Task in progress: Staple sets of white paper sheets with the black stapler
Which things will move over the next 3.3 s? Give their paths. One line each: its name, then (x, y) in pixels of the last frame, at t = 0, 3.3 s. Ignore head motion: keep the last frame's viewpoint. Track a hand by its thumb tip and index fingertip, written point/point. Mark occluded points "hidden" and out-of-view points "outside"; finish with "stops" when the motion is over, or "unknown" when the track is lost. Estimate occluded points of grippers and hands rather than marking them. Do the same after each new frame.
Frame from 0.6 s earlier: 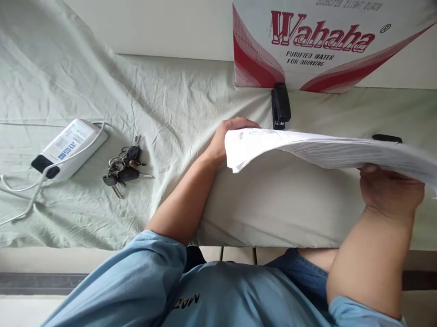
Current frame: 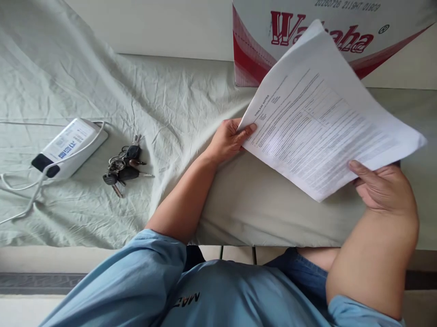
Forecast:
left hand: (263, 125)/(250, 141) (260, 130)/(285, 119)

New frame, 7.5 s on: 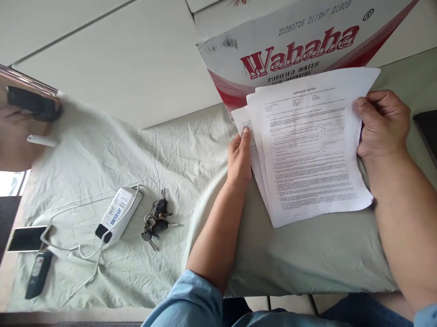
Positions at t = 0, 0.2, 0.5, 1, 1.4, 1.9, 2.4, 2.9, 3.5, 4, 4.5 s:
left hand: (250, 118)/(257, 128) (246, 118)/(255, 128) (257, 121)/(260, 130) (248, 117)/(255, 129) (265, 125)/(263, 132) (265, 125)/(259, 128) (245, 118)/(253, 127) (250, 119)/(258, 127) (254, 124)/(264, 130) (262, 127)/(259, 141) (261, 123)/(262, 131)
right hand: (349, 100)/(357, 104) (340, 103)/(351, 105) (337, 103)/(351, 106) (354, 99)/(363, 104) (345, 99)/(357, 105) (336, 115)/(338, 104) (349, 111)/(351, 103) stops

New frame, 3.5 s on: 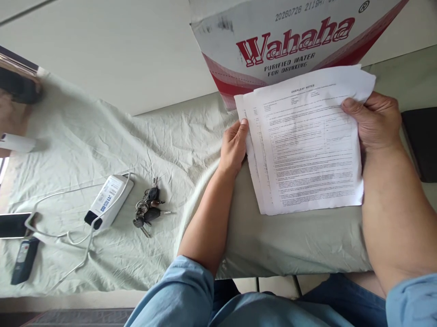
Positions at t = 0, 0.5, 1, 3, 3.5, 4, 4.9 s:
stack of white printed paper sheets: (306, 144) (307, 140) (305, 141) (318, 78) (327, 87) (337, 203) (326, 184)
left hand: (248, 113)/(258, 121) (256, 118)/(253, 133) (255, 114)/(257, 122) (238, 134)/(235, 127) (255, 118)/(251, 133) (284, 168)/(256, 172) (255, 141)/(259, 120)
right hand: (338, 108)/(343, 96) (340, 106)/(343, 99) (337, 107)/(341, 98) (356, 125)/(386, 67) (345, 115)/(360, 78) outside/(364, 110) (330, 136)/(338, 137)

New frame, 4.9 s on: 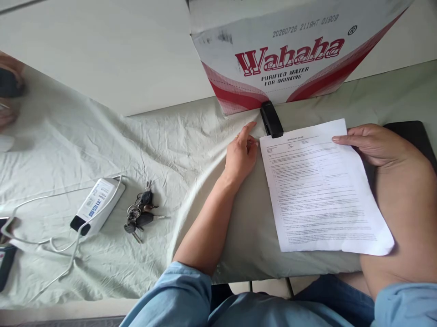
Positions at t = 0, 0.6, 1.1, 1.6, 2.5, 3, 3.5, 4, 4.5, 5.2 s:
stack of white printed paper sheets: (318, 189) (321, 192) (324, 187) (326, 185) (301, 170) (300, 162) stops
left hand: (251, 146)/(255, 125) (254, 148)/(271, 142) (252, 148)/(270, 129) (252, 151)/(279, 133) (274, 139)/(265, 147) (243, 116)/(251, 125) (247, 117)/(255, 126) (254, 121)/(259, 129) (252, 119)/(257, 128) (262, 126)/(261, 132)
right hand: (322, 143)/(329, 145) (323, 145)/(329, 145) (326, 137)/(329, 135) (326, 135)/(330, 133) (331, 128)/(334, 116) (336, 123)/(342, 110) (336, 118)/(339, 110) (331, 120)/(335, 111) (335, 118)/(344, 113) (342, 115)/(352, 113)

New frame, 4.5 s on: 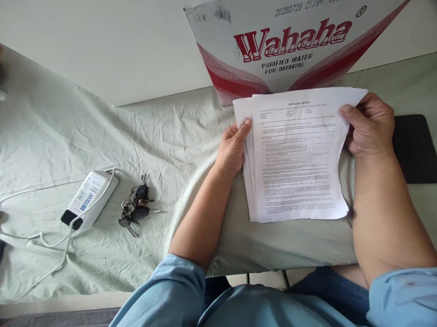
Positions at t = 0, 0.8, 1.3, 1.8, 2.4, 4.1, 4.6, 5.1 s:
stack of white printed paper sheets: (296, 156) (297, 155) (262, 80) (323, 97) (316, 91) (316, 182) (317, 184) (319, 185)
left hand: (251, 109)/(257, 120) (262, 117)/(260, 124) (202, 100)/(213, 99) (232, 130)/(226, 115) (239, 130)/(234, 130) (248, 137)/(261, 114) (253, 144)/(269, 138) (254, 141)/(269, 135)
right hand: (337, 111)/(346, 106) (344, 107)/(354, 105) (331, 128)/(317, 113) unknown

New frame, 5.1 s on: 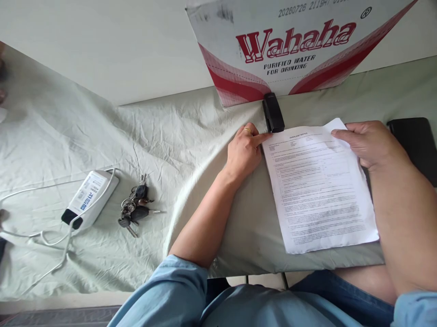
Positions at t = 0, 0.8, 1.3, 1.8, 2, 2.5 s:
stack of white printed paper sheets: (320, 187) (319, 189) (322, 171) (312, 169) (312, 168) (309, 165)
left hand: (255, 142)/(270, 137) (259, 138)/(276, 123) (282, 135)/(264, 151) (269, 122)/(259, 142) (268, 121)/(264, 141) (264, 118)/(266, 131)
right hand: (328, 136)/(329, 134) (328, 142)/(332, 141) (340, 125)/(351, 112) (333, 128)/(348, 113) (334, 126)/(349, 116) (341, 122)/(359, 112)

